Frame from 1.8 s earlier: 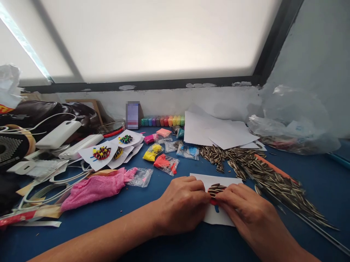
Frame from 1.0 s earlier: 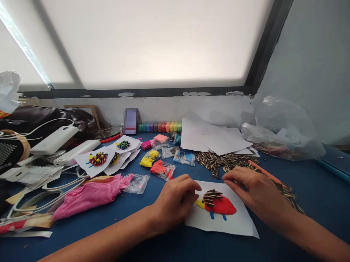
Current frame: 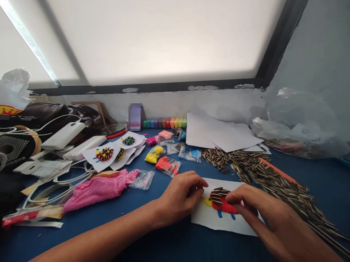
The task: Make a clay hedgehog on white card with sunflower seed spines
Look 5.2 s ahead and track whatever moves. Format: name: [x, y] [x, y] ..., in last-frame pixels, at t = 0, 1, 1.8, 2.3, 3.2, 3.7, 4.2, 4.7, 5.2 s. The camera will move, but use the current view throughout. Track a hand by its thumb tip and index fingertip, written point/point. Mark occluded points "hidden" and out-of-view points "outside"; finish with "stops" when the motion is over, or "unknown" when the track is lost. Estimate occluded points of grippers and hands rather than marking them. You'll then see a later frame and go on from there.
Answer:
striped sunflower seed: [225, 202] [215, 206] [215, 206] hidden hidden hidden hidden hidden hidden
striped sunflower seed: hidden hidden hidden hidden [227, 170] [230, 193] [232, 200] [229, 198] [227, 198]
left hand: [199, 190]/[208, 190] [200, 199]/[206, 197] [200, 199]/[207, 198] [199, 195]/[207, 195] [209, 172]/[218, 172] [214, 177]/[222, 178] [216, 180]/[222, 181] [216, 185]/[223, 188] [217, 186]/[224, 190]
right hand: [236, 202]/[228, 204] [227, 205]/[217, 209] [226, 203]/[217, 210] [246, 189]/[239, 191] [229, 168]/[228, 173] [241, 193]/[229, 195] [244, 198]/[234, 203] [239, 196]/[231, 201] [235, 198]/[229, 202]

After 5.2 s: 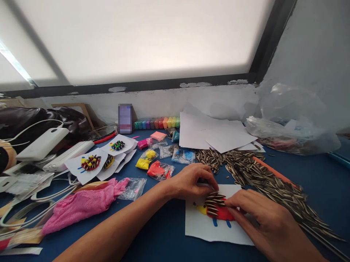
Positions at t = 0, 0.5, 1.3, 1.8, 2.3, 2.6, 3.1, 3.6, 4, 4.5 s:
striped sunflower seed: hidden hidden hidden hidden hidden [232, 169] [241, 185] [231, 196] [223, 199] [225, 202]
left hand: [212, 191]/[219, 195] [211, 191]/[220, 195] [211, 191]/[219, 197] [212, 191]/[219, 194] [212, 190]/[219, 194] [213, 190]/[220, 194] [224, 200]/[222, 191] stops
right hand: [231, 205]/[224, 209] [231, 206]/[225, 209] [230, 205]/[223, 211] [245, 176]/[238, 178] [236, 173]/[231, 175] [238, 168]/[233, 173] [238, 188]/[237, 188] [236, 195]/[226, 197] [230, 199]/[216, 199] [231, 199]/[228, 200]

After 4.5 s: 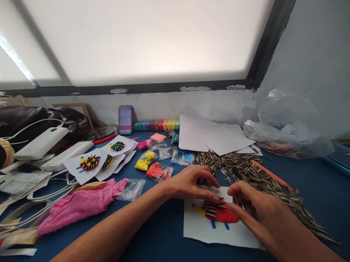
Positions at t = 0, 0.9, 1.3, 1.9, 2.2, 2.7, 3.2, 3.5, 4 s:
striped sunflower seed: [224, 203] [219, 208] [217, 209] [217, 211] [216, 211] hidden hidden hidden hidden
striped sunflower seed: hidden hidden hidden hidden hidden hidden hidden [237, 180] [235, 204]
left hand: [221, 203]/[221, 191] [210, 192]/[219, 191] [205, 193]/[220, 192] [205, 195]/[219, 194] [205, 195]/[219, 193] [204, 194]/[219, 193] [201, 187]/[217, 192] stops
right hand: [229, 201]/[227, 202] [233, 209]/[223, 213] [229, 208]/[222, 215] [228, 211]/[227, 223] [228, 208]/[225, 222] [243, 189]/[239, 194] [239, 179]/[236, 183] [240, 178]/[238, 184] [239, 200]/[237, 209]

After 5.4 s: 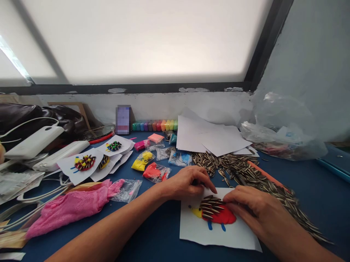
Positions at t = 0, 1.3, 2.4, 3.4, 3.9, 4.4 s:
striped sunflower seed: hidden hidden [229, 178] [232, 207] [228, 204] [227, 206]
right hand: [229, 200]/[223, 206] [237, 182]/[234, 189] [233, 178]/[232, 185] [237, 204]/[234, 211] [235, 203]/[230, 207] [232, 204]/[231, 212]

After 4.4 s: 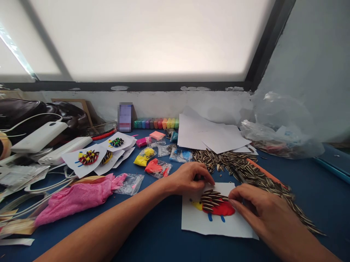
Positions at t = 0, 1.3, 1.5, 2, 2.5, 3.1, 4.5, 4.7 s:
striped sunflower seed: hidden hidden hidden hidden hidden hidden [227, 197] [222, 209]
right hand: [231, 198]/[230, 206] [236, 194]/[231, 198] [238, 193]/[230, 195] [239, 180]/[236, 184] [227, 168]/[222, 171] [225, 166]/[222, 173] [233, 194]/[229, 199] [228, 206]/[228, 216]

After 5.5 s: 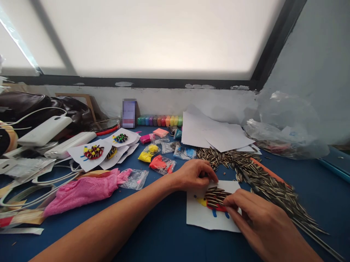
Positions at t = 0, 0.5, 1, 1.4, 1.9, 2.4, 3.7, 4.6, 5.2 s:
striped sunflower seed: hidden hidden hidden hidden hidden hidden [219, 162] [235, 212] [228, 213]
right hand: [231, 204]/[226, 211] [229, 203]/[225, 212] [226, 203]/[223, 213] [227, 201]/[224, 211] [240, 179]/[236, 184] [220, 163]/[218, 170] [233, 167]/[225, 169] [235, 208]/[233, 216] [236, 211]/[232, 220]

